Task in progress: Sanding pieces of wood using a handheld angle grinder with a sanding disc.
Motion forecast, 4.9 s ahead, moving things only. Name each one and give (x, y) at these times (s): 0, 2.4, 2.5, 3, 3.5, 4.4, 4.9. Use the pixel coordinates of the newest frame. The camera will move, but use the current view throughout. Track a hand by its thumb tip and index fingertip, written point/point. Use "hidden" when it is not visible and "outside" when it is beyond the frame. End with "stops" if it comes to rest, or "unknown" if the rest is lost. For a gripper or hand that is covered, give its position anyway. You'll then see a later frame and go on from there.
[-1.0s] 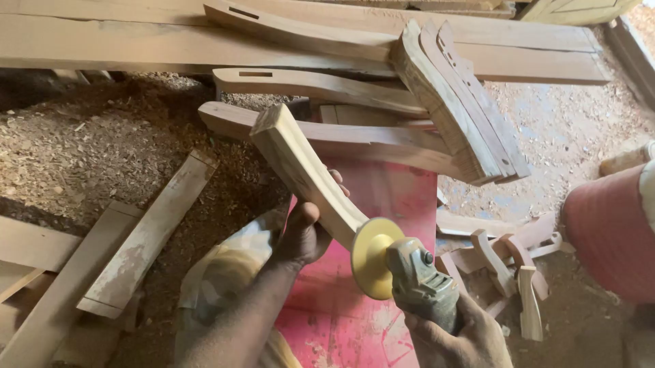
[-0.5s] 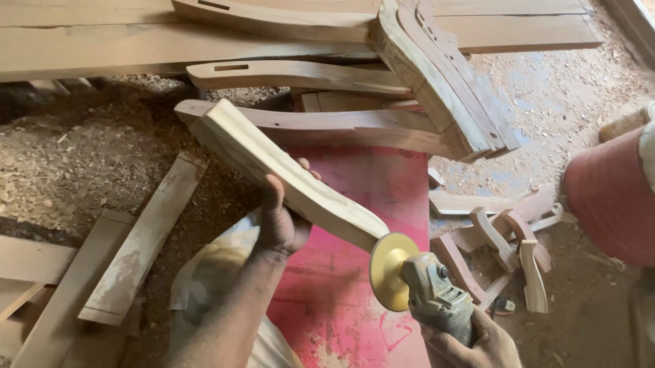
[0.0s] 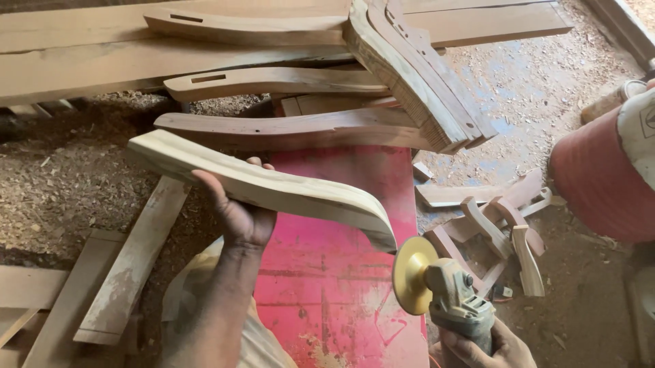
angle grinder with yellow sanding disc: (455, 302) hidden hidden hidden (535, 334) (394, 304) (376, 299)
pale curved wooden leg: (266, 187) (485, 259) stops
wooden leg with dark grain and knot: (402, 80) (429, 184) (428, 207) (403, 270) (367, 255) (354, 244) (349, 241)
left hand: (196, 176)/(239, 163) (405, 179)/(420, 170) (406, 208)/(419, 197) (402, 281)/(401, 290) (287, 264)/(300, 227) (272, 260)/(285, 220) (269, 260)/(282, 220)

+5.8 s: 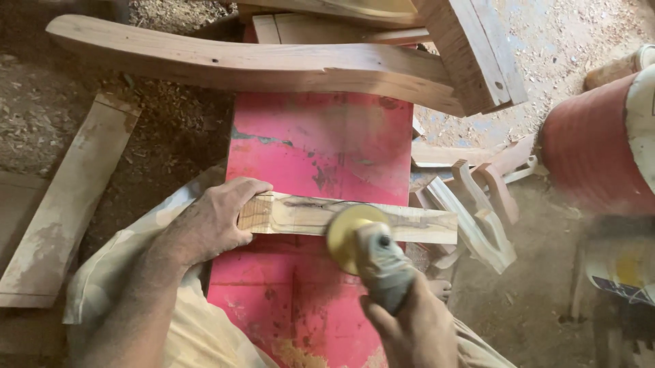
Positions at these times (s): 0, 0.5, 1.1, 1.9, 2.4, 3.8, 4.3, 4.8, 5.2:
angle grinder with yellow sanding disc: (382, 262) (453, 273) (474, 295) (468, 290) (447, 277) (476, 272) (453, 260) (422, 253) (506, 294)
wooden leg with dark grain and knot: (346, 218) (349, 221) (332, 215) stops
left hand: (250, 234)/(268, 186) (252, 231)/(272, 183) (298, 233)/(315, 186) (298, 237)/(314, 190) (295, 236)/(311, 190) (295, 238)/(311, 191) (297, 236)/(312, 191) (295, 237)/(310, 191) (289, 241)/(305, 188)
right hand: (359, 295)/(396, 270) (437, 299)/(454, 289) (457, 316)/(475, 308) (448, 311)/(467, 304) (430, 305)/(452, 296) (456, 290)/(475, 286) (439, 290)/(464, 283) (415, 290)/(442, 274) (490, 302)/(491, 303)

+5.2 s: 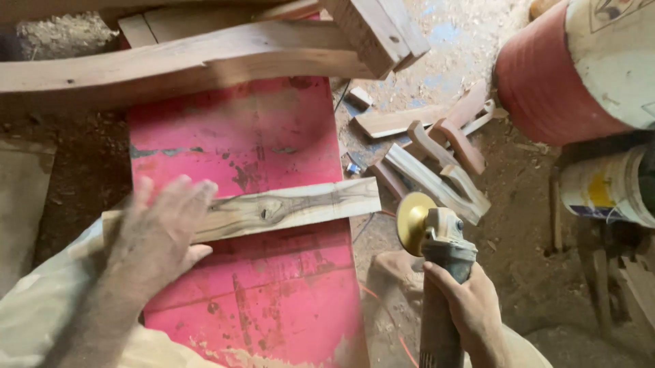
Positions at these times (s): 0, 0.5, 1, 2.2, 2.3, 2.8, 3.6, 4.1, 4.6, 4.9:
angle grinder with yellow sanding disc: (444, 250) (327, 264) (390, 252) (397, 238) (353, 239) (400, 226) (405, 253) (290, 263) (386, 241) (286, 261)
wooden leg with dark grain and knot: (244, 215) (242, 206) (244, 207) (244, 208) (244, 206) (244, 207) (268, 203) stops
left hand: (206, 250)/(206, 190) (175, 247)/(180, 188) (176, 248)/(183, 191) (177, 248)/(182, 190) (177, 248)/(182, 189) (177, 248)/(182, 192) (183, 243)/(185, 185) (172, 245)/(183, 190) stops
right hand: (427, 264)/(433, 263) (327, 296)/(359, 267) (380, 278)/(405, 262) (388, 263)/(408, 248) (354, 270)/(385, 251) (389, 247)/(408, 236) (393, 271)/(406, 260) (287, 303)/(325, 269) (367, 263)/(391, 253) (289, 300)/(325, 271)

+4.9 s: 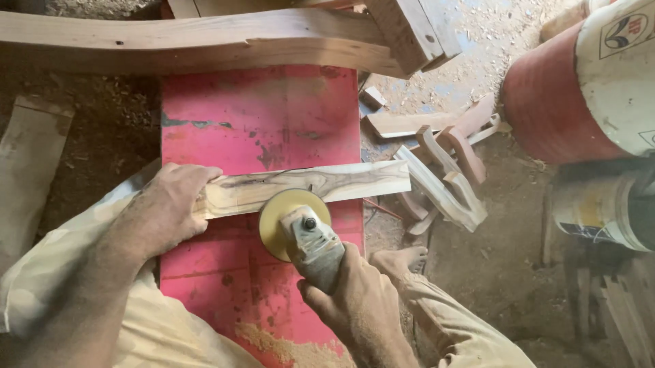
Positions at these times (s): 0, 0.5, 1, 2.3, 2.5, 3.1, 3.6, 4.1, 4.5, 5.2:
angle grinder with yellow sanding disc: (312, 245) (381, 228) (379, 223) (374, 210) (432, 215) (434, 215) (407, 231) (309, 250) (366, 236) (340, 216)
wooden leg with dark grain and knot: (295, 188) (294, 188) (293, 189) (297, 185) (298, 188) (299, 186) (298, 187) (299, 185) (298, 190) (278, 188)
left hand: (203, 218)/(219, 171) (202, 221)/(217, 170) (202, 215)/(217, 172) (204, 211)/(217, 167) (205, 213)/(219, 166) (205, 217)/(217, 168) (206, 219)/(218, 168) (200, 218)/(212, 164) (201, 219)/(213, 173) (182, 216)/(188, 176)
right hand: (314, 281)/(347, 258) (364, 259)/(394, 250) (366, 253)/(395, 243) (370, 239)/(398, 229) (415, 226)/(427, 222) (415, 226)/(426, 225) (396, 255)/(419, 250) (308, 290)/(337, 258) (348, 266)/(382, 250) (327, 250)/(364, 224)

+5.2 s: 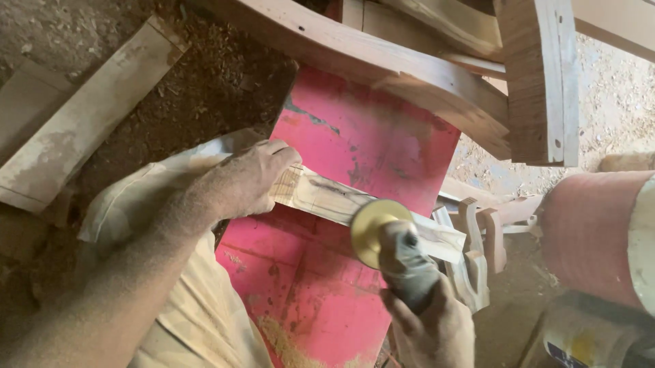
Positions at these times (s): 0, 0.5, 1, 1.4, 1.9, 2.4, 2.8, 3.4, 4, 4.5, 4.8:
angle grinder with yellow sanding disc: (405, 262) (407, 261) (394, 250) (411, 257) (377, 252) (441, 288) (389, 259) (498, 321) (509, 349) (496, 340) (476, 325)
wooden leg with dark grain and knot: (363, 211) (356, 206) (355, 208) (355, 209) (360, 210) (363, 214) (352, 213) (365, 219) (379, 222) (343, 199) (323, 194)
left hand: (268, 193)/(293, 162) (268, 203)/(296, 161) (266, 200)/(296, 161) (264, 200)/(298, 162) (266, 198)/(298, 155) (262, 196)/(296, 155) (261, 200)/(286, 156) (282, 215)/(310, 159) (448, 309)/(474, 256) (318, 218)/(365, 172) (281, 162)/(254, 90)
right hand: (384, 288)/(421, 278) (381, 285)/(416, 266) (376, 277)/(412, 255) (391, 284)/(426, 269) (364, 281)/(401, 260) (417, 310)/(442, 306) (377, 295)/(407, 271) (485, 332)/(486, 334) (497, 360)/(495, 357) (482, 362)/(497, 342) (465, 350)/(478, 328)

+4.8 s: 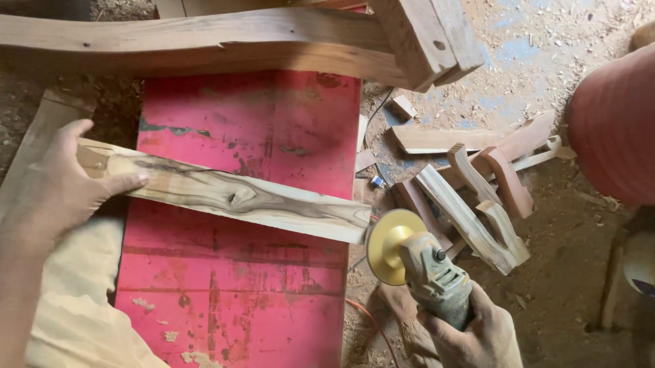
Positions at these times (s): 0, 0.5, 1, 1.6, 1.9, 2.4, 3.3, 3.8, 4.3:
angle grinder with yellow sanding disc: (435, 278) (381, 274) (250, 244) (386, 287) (443, 293) (347, 243) (409, 256) (370, 243) (240, 191)
wooden leg with dark grain and knot: (220, 193) (225, 195) (229, 190) (227, 193) (227, 195) (222, 196) (230, 191) (226, 187) (204, 183)
left hand: (143, 178)/(77, 119) (142, 176)/(97, 137) (138, 169)/(101, 131) (138, 173)/(101, 135) (139, 173)/(102, 135) (134, 171)/(99, 133) (134, 166)/(105, 130) (126, 160)/(104, 128) (127, 161)/(110, 131)
right hand: (423, 311)/(442, 280) (377, 313)/(402, 255) (253, 290)/(286, 226) (375, 324)/(405, 279) (428, 325)/(442, 296) (333, 283)/(374, 235) (389, 281)/(421, 261) (352, 276)/(393, 244) (229, 233)/(264, 185)

